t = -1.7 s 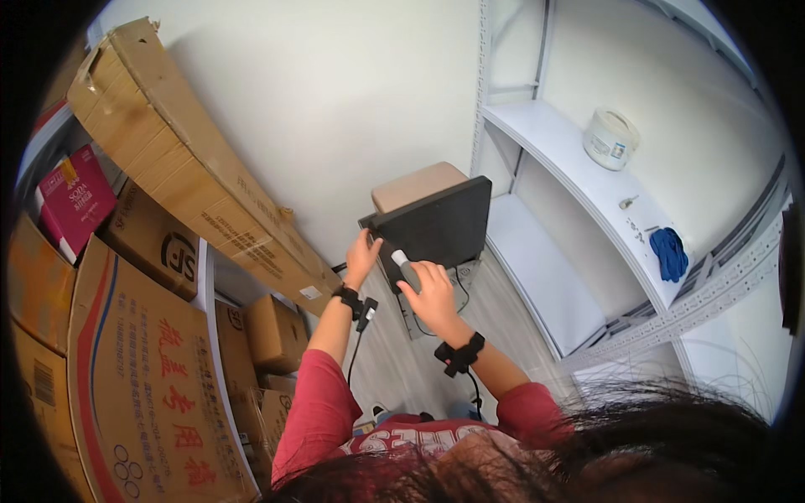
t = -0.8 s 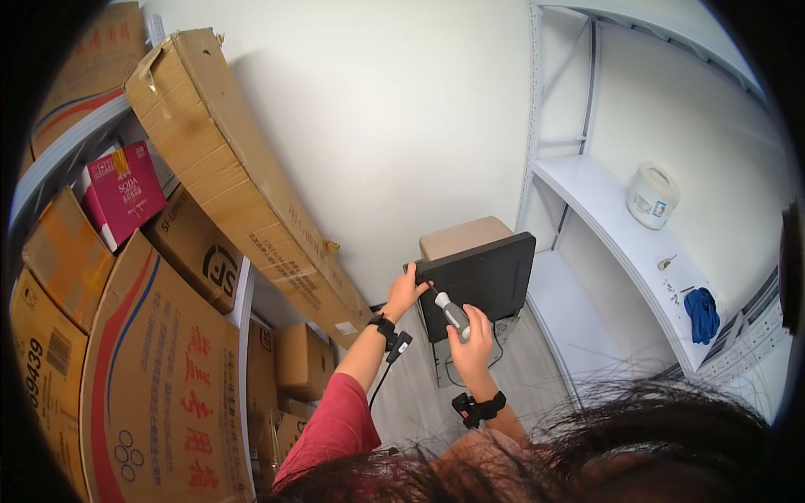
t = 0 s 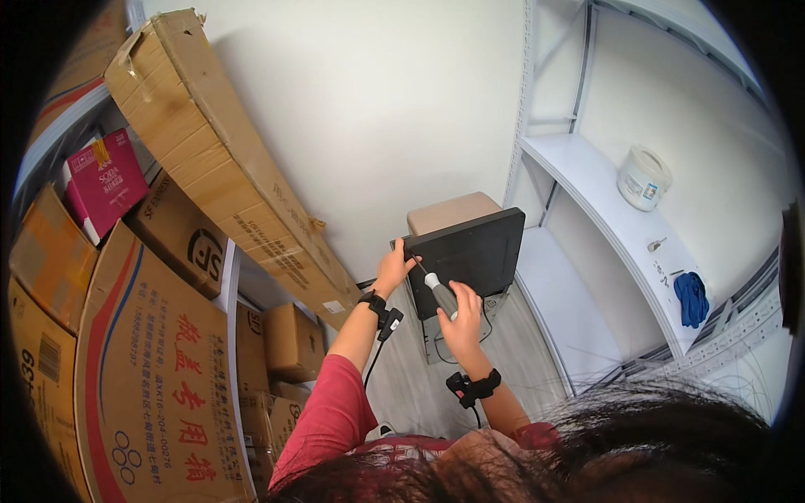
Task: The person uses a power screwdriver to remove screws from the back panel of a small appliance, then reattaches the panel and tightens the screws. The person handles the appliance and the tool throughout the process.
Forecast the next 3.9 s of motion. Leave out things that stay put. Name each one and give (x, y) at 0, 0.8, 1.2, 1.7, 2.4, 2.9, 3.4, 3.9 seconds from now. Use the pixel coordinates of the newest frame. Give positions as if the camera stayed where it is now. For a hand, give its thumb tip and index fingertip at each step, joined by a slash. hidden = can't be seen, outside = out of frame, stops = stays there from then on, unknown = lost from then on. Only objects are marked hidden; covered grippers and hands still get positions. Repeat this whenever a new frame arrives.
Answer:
right hand: (442, 303)/(452, 284) (442, 307)/(450, 287) (445, 314)/(451, 291) (455, 314)/(456, 290) stops

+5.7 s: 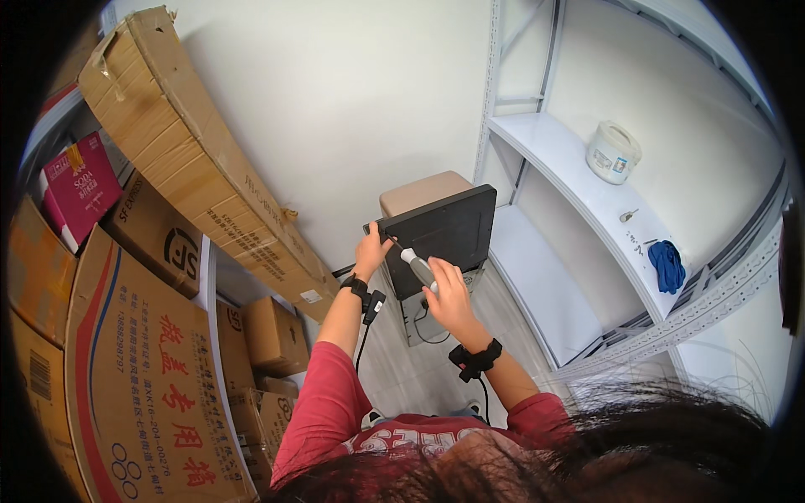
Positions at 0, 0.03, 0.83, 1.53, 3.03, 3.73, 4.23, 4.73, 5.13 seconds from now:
grey and white power screwdriver: (416, 264) (417, 264) (415, 261) (421, 271) (425, 273) (428, 278) (443, 279) (455, 286) (507, 284)
left hand: (394, 238)/(376, 230) (395, 238)/(376, 230) (389, 243)/(372, 225) (414, 274)/(418, 258) (423, 283)/(425, 267) (423, 282)/(426, 269) (436, 280)/(439, 268) (398, 244)/(391, 249) (452, 236)/(453, 236)
right hand: (427, 282)/(426, 261) (428, 282)/(427, 262) (431, 284)/(425, 263) (421, 288)/(427, 264) (426, 292)/(436, 265) (432, 298)/(437, 272) (449, 296)/(452, 277) (470, 301)/(466, 282) (519, 302)/(520, 283)

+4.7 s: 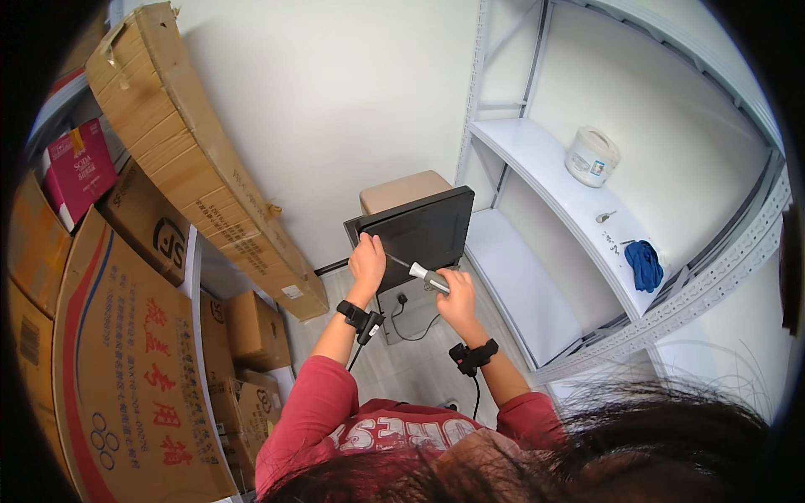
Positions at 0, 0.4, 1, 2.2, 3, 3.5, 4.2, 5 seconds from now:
grey and white power screwdriver: (428, 277) (479, 276) (588, 309) (620, 265) (622, 266) (618, 257) (479, 284) (423, 309)
left hand: (374, 236)/(368, 242) (426, 231)/(427, 231) (548, 261)/(551, 263) (608, 269)/(614, 265) (614, 264)/(621, 253) (595, 236)/(596, 230) (445, 294)/(444, 291) (377, 295)/(363, 283)
right hand: (443, 292)/(439, 273) (491, 294)/(492, 276) (588, 325)/(595, 317) (614, 271)/(622, 272) (614, 271)/(624, 273) (613, 266)/(624, 262) (488, 298)/(487, 281) (426, 319)/(430, 314)

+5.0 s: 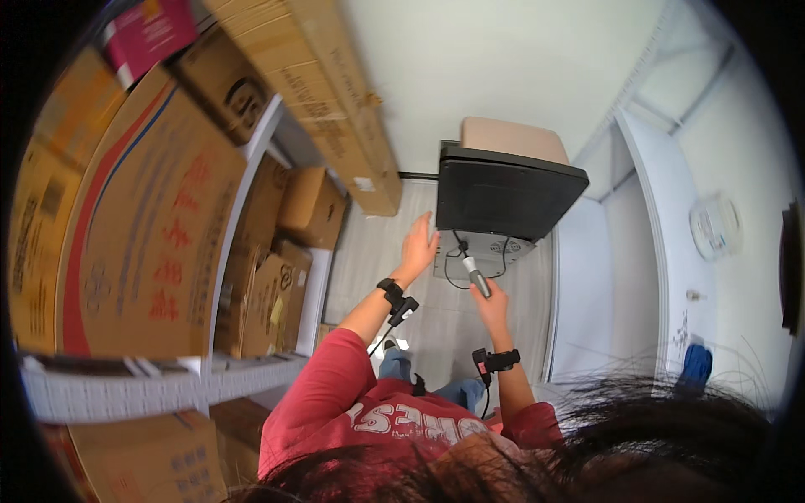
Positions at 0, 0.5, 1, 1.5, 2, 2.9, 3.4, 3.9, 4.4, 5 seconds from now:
grey and white power screwdriver: (474, 273) (467, 267) (459, 262) (459, 263) (461, 270) (457, 288) (455, 279) stops
left hand: (437, 233)/(429, 213) (446, 213)/(440, 194) (444, 209)/(443, 193) (446, 209)/(445, 195) (447, 210)/(443, 194) (431, 231)/(435, 235) (440, 229)/(438, 214) (441, 230)/(441, 219) (441, 230)/(442, 218) (437, 241)/(435, 228)
right hand: (472, 285)/(479, 281) (460, 280)/(470, 274) (452, 274)/(463, 268) (452, 275)/(463, 269) (454, 283)/(466, 277) (452, 298)/(463, 293) (450, 290)/(461, 284) stops

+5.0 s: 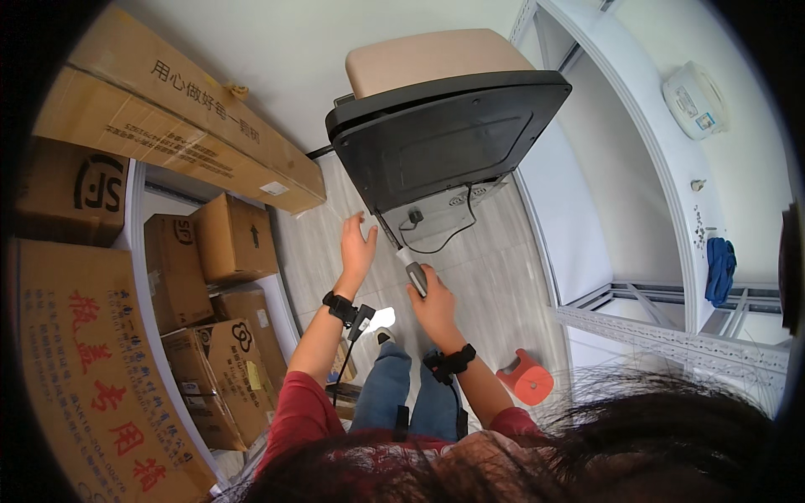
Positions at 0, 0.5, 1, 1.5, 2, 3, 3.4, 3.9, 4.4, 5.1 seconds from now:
left hand: (373, 227)/(363, 213) (400, 241)/(397, 256) (375, 228)/(364, 221) (371, 209)/(363, 191) (368, 209)/(361, 189) (369, 208)/(360, 189) (369, 209)/(360, 192) (372, 196)/(362, 188) (369, 194)/(357, 193) (396, 235)/(390, 247)

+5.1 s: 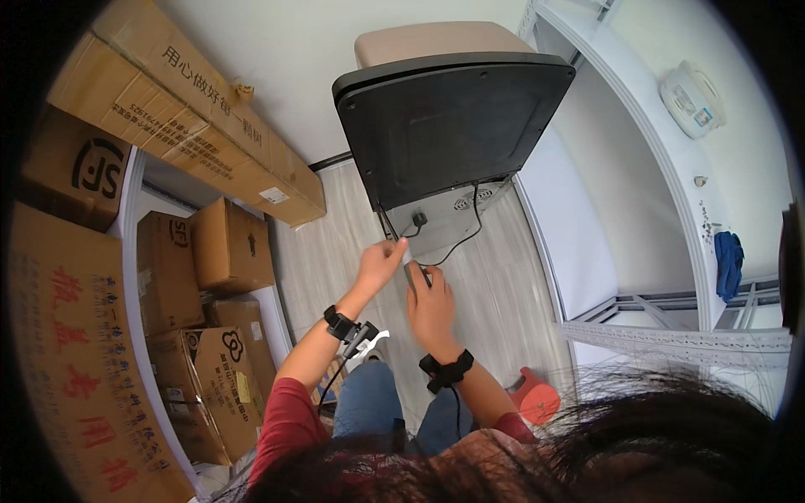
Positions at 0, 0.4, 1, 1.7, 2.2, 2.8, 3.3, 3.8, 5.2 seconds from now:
left hand: (399, 234)/(392, 249) (402, 235)/(408, 255) (404, 245)/(410, 265) (400, 247)/(407, 268) (404, 249)/(411, 266) (407, 251)/(414, 270) (412, 252)/(416, 266) (408, 250)/(412, 267) (402, 256)/(408, 270)
right hand: (409, 288)/(414, 263) (415, 282)/(425, 264) (416, 285)/(427, 268) (410, 288)/(424, 270) (410, 284)/(425, 264) (419, 288)/(431, 269) (423, 284)/(434, 269) (415, 292)/(426, 268) (407, 293)/(422, 274)

